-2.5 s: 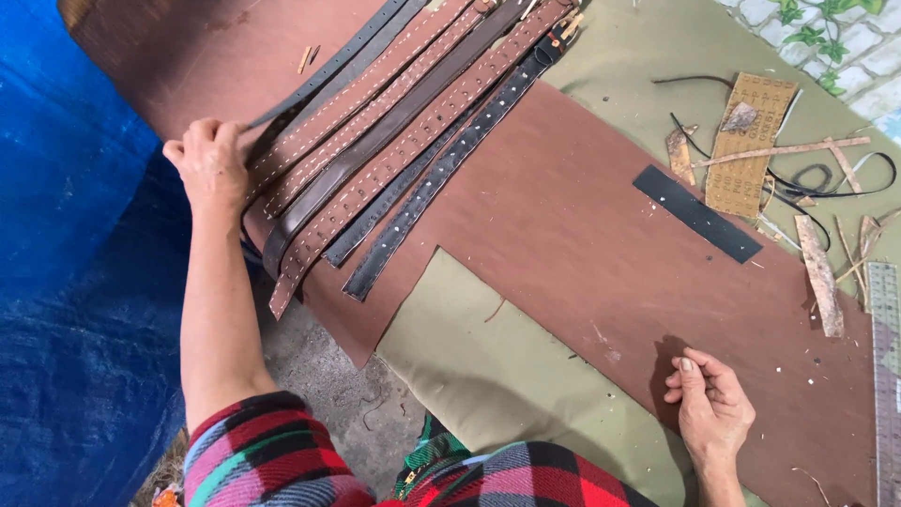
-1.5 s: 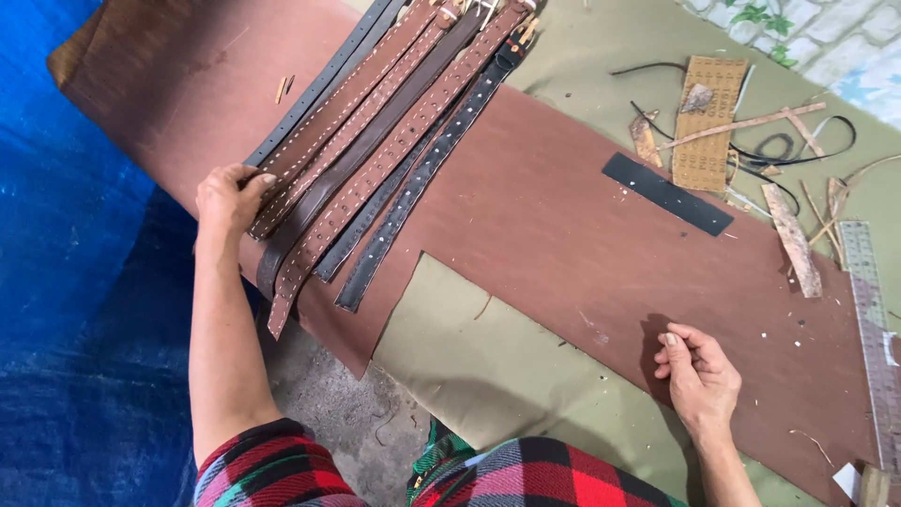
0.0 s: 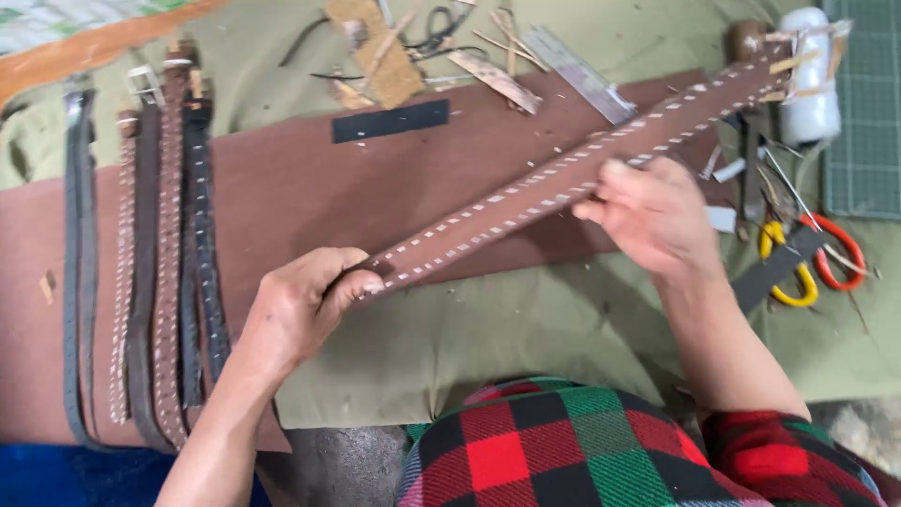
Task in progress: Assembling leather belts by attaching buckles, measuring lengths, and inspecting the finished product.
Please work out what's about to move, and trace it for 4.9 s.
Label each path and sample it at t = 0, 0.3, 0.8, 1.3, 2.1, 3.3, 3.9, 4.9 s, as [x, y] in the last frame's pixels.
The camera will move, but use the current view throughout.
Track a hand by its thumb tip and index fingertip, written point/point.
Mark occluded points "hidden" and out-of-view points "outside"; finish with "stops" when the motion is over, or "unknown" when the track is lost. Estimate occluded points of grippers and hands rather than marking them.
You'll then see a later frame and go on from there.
wide brown leather belt with white stitching and wooden buckle: [507, 208] [481, 220] [483, 221] [490, 221] [490, 226] [450, 210] [516, 148] [544, 141]
left hand: [377, 276]/[369, 260] [406, 263]/[403, 256] [403, 260]/[401, 253] [406, 259]/[404, 256] [399, 259]/[400, 255] [524, 91]/outside [568, 47]/[551, 11] [578, 76]/[565, 42]
right hand: [612, 172]/[644, 198] [574, 174]/[580, 182] [500, 253]/[510, 195] [545, 213]/[578, 156] [626, 185]/[626, 180] [514, 116]/[528, 107] [556, 90]/[565, 70] [622, 70]/[630, 39]

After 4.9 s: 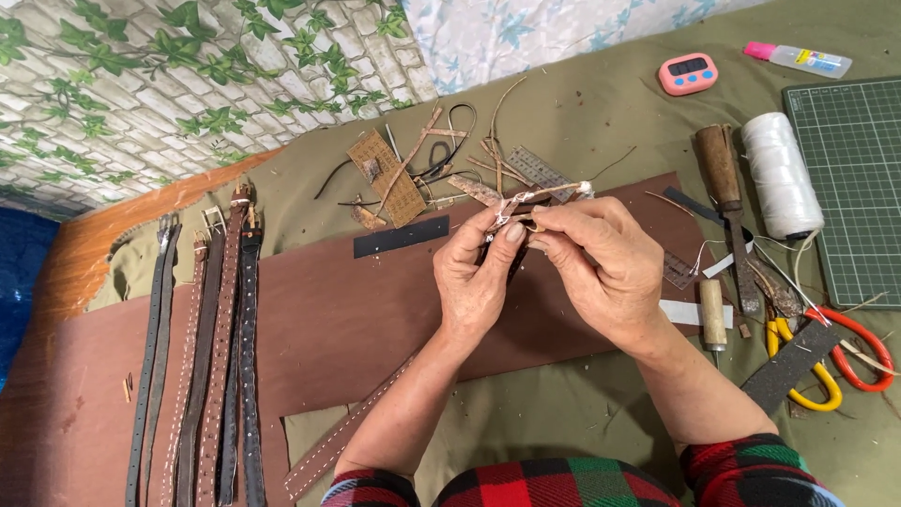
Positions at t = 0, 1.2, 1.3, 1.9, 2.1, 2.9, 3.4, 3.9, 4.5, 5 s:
left hand: [518, 229]/[506, 201] [522, 234]/[523, 220] [523, 234]/[523, 220] [509, 228]/[516, 212] [517, 230]/[518, 212] [515, 232]/[523, 220] [508, 232]/[512, 215] [511, 240]/[511, 216] [500, 241]/[503, 228] [492, 239]/[470, 209]
right hand: [542, 231]/[540, 213] [544, 218]/[540, 206] [545, 220]/[541, 210] [542, 214]/[537, 202] [540, 216]/[536, 204] [538, 217]/[539, 207] [532, 216]/[533, 206] [527, 225]/[523, 215] [518, 229]/[512, 221] [511, 235]/[508, 221]

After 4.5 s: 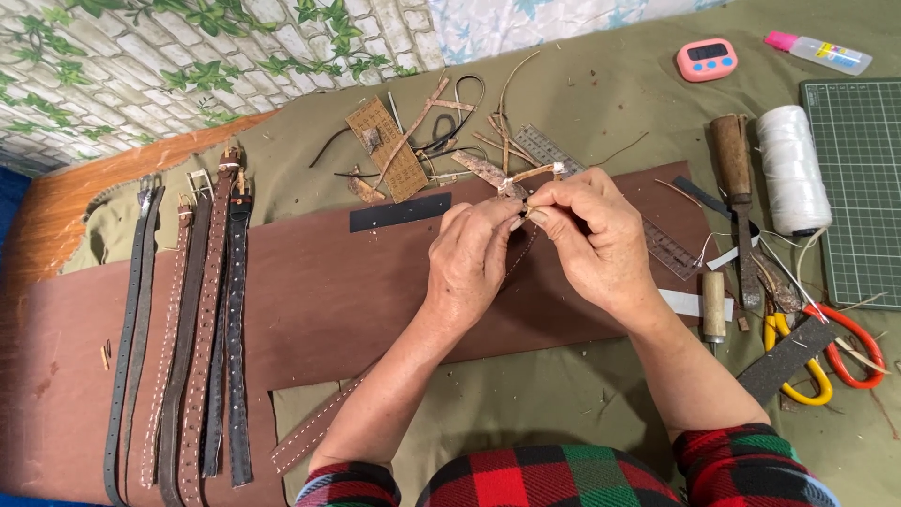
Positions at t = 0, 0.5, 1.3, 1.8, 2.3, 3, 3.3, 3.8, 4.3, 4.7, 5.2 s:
wide brown leather belt with white stitching and wooden buckle: [517, 253] [509, 260] [513, 260] [519, 258] [512, 258] [435, 323] [432, 324] [426, 327] [438, 320] stops
left hand: [512, 220]/[518, 207] [505, 218]/[484, 184] [511, 220]/[494, 190] [519, 220]/[503, 191] [510, 221]/[492, 195] [536, 232]/[497, 192] [531, 224]/[506, 199] [507, 218]/[506, 209] [517, 215]/[514, 209] [539, 218]/[526, 210] [538, 217]/[526, 208]
right hand: [534, 208]/[529, 200] [527, 215]/[525, 199] [535, 209]/[529, 198] [546, 206]/[560, 192] [523, 205]/[522, 187] [522, 199]/[524, 200] [525, 199]/[522, 197] [528, 193]/[520, 189] [529, 191]/[524, 189] [528, 190]/[523, 191] [533, 189]/[530, 195]

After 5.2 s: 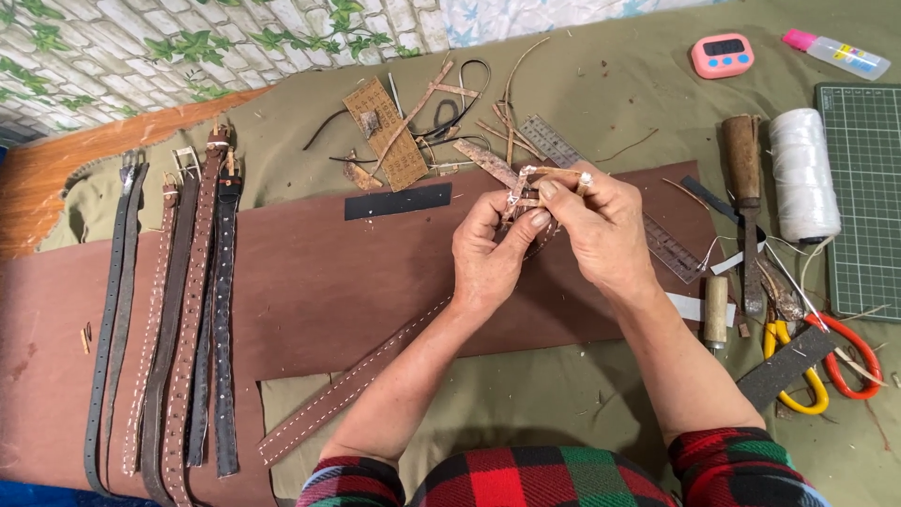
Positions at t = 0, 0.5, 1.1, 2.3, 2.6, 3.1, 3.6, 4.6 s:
wide brown leather belt with white stitching and wooden buckle: [441, 313] [444, 308] [498, 275] [500, 262] [475, 285] [435, 315] [474, 277] [205, 316]
left hand: [545, 213]/[532, 202] [545, 219]/[533, 204] [531, 216]/[529, 199] [509, 204]/[502, 190] [493, 181]/[483, 162] [524, 260]/[470, 206] [482, 307]/[458, 263] outside/[141, 488]
right hand: [542, 183]/[539, 189] [544, 189]/[551, 179] [547, 176]/[557, 169] [541, 178]/[531, 163] [498, 241]/[496, 220] [520, 183]/[525, 191] [532, 166]/[551, 185] [235, 157]/[249, 165]

